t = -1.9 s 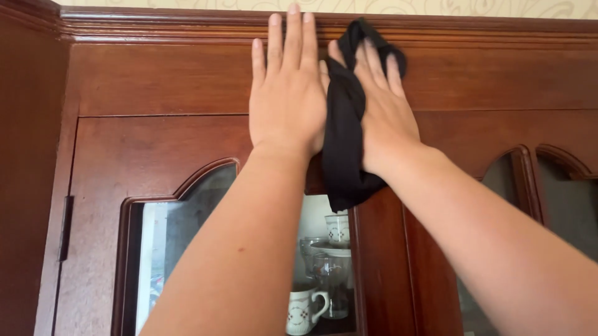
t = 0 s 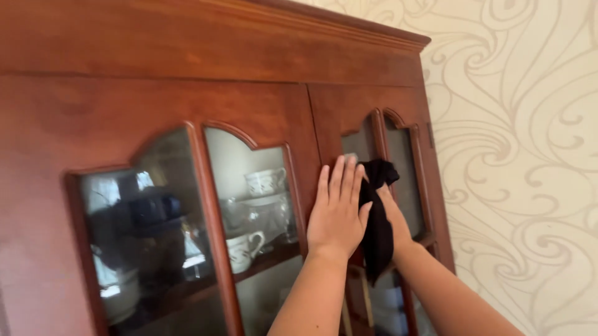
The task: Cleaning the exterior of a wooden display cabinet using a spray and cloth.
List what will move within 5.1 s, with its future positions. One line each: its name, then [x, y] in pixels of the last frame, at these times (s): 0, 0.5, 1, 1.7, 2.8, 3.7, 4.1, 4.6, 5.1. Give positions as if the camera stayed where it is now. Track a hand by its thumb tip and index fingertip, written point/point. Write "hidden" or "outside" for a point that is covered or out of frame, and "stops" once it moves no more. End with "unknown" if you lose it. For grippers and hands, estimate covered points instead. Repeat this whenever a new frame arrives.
black cleaning cloth: [377, 215] [398, 266] [393, 300] [394, 275] [389, 266] [390, 271] [391, 273] [417, 272] [418, 252]
left hand: [370, 200]/[358, 161] [389, 213]/[379, 179] [379, 279]/[379, 240] [380, 280]/[373, 242] [385, 274]/[368, 240] [385, 275]/[369, 242] [382, 280]/[371, 249] [378, 285]/[371, 252] [396, 304]/[377, 268]
right hand: [350, 205]/[350, 171] [390, 239]/[383, 222] outside/[376, 302] [388, 301]/[377, 272] [392, 301]/[380, 270] unknown

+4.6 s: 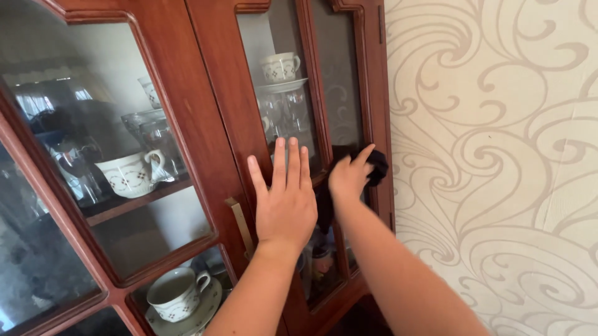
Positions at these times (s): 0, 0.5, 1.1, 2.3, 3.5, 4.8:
black cleaning cloth: [364, 170] [365, 148] [349, 157] [362, 156] [353, 255] [329, 274]
left hand: [307, 182]/[301, 146] [330, 201]/[313, 165] [326, 203]/[313, 165] [328, 200]/[319, 163] [324, 202]/[318, 169] [314, 300]/[301, 266]
right hand: [346, 156]/[374, 144] [343, 154]/[357, 130] [333, 166]/[339, 141] [351, 159]/[352, 137] [338, 258]/[357, 234] [312, 302]/[323, 266]

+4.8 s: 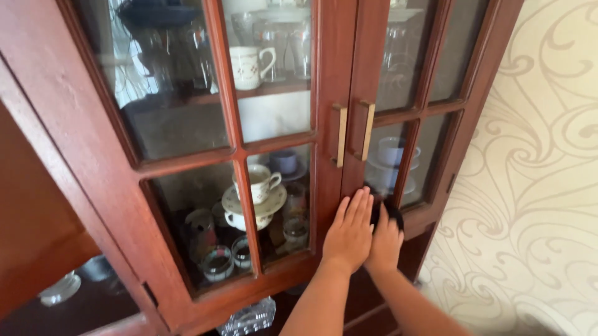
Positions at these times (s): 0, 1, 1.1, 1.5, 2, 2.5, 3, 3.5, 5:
black cleaning cloth: [385, 211] [388, 214] [389, 216] [374, 208] [379, 243] [374, 235] [371, 241] [382, 234] [383, 241]
left hand: [372, 224]/[369, 194] [366, 226]/[352, 189] [366, 227]/[354, 189] [356, 227]/[344, 190] [341, 233]/[335, 194] [349, 223]/[333, 190] [350, 227]/[344, 187] [361, 246]/[364, 213] [368, 260]/[364, 237]
right hand: [362, 227]/[382, 203] [372, 232]/[381, 193] [380, 230]/[381, 189] [371, 203]/[395, 170] [342, 238]/[374, 216] [352, 231]/[375, 204] [370, 247]/[373, 217] [378, 249]/[374, 223] [376, 258]/[372, 236]

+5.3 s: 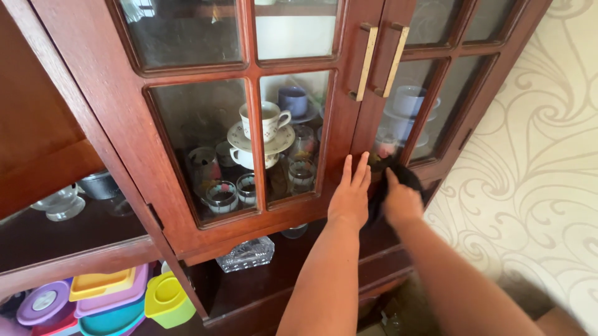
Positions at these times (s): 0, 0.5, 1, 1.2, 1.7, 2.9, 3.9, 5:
black cleaning cloth: [394, 181] [388, 184] [388, 182] [380, 188] [387, 185] [397, 188] [416, 168] [432, 121]
left hand: [363, 204]/[359, 184] [363, 203]/[364, 177] [366, 207]/[361, 185] [364, 209]/[362, 185] [366, 209]/[372, 183] [366, 199]/[375, 173] [384, 211]/[386, 175] [384, 214]/[388, 177]
right hand: [388, 199]/[385, 171] [380, 205]/[377, 172] [382, 202]/[378, 173] [376, 206]/[370, 177] [368, 189]/[396, 173] [406, 164]/[416, 166] [413, 168]/[427, 162] [466, 84]/[451, 76]

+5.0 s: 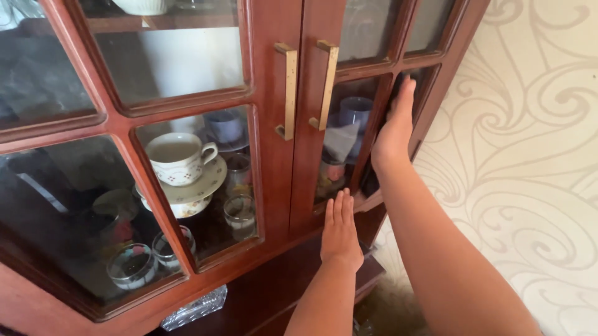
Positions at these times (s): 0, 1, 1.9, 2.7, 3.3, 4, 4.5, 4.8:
black cleaning cloth: [383, 131] [375, 178] [380, 183] [381, 193] [369, 180] [383, 173] [386, 186] [373, 189]
left hand: [348, 237]/[347, 195] [355, 238]/[355, 200] [357, 245]/[356, 198] [354, 250]/[355, 202] [359, 213]/[355, 200] [351, 211]/[350, 205] [348, 232]/[347, 222] [334, 230]/[339, 213]
right hand: [412, 89]/[396, 79] [366, 177]/[380, 169] [375, 197]/[380, 176] [374, 211]/[376, 183] [365, 197]/[370, 174] [370, 189]/[385, 165] [381, 203]/[387, 173] [348, 207]/[369, 179]

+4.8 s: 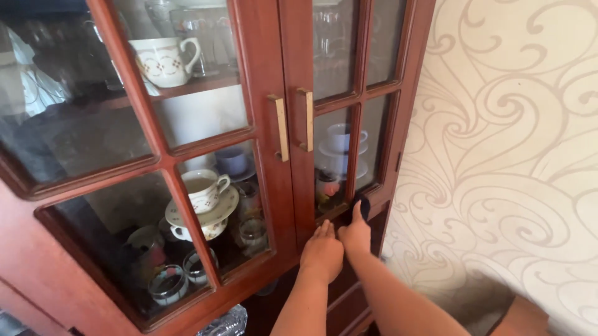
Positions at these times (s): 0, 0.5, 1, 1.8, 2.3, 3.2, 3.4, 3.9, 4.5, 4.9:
black cleaning cloth: [361, 207] [345, 227] [288, 212] outside outside outside outside hidden hidden hidden
left hand: [332, 249]/[334, 233] [317, 253]/[320, 239] [270, 226]/[280, 186] unknown
right hand: [342, 227]/[357, 200] [331, 239]/[333, 224] [276, 219]/[277, 213] [82, 36]/outside outside outside outside unknown

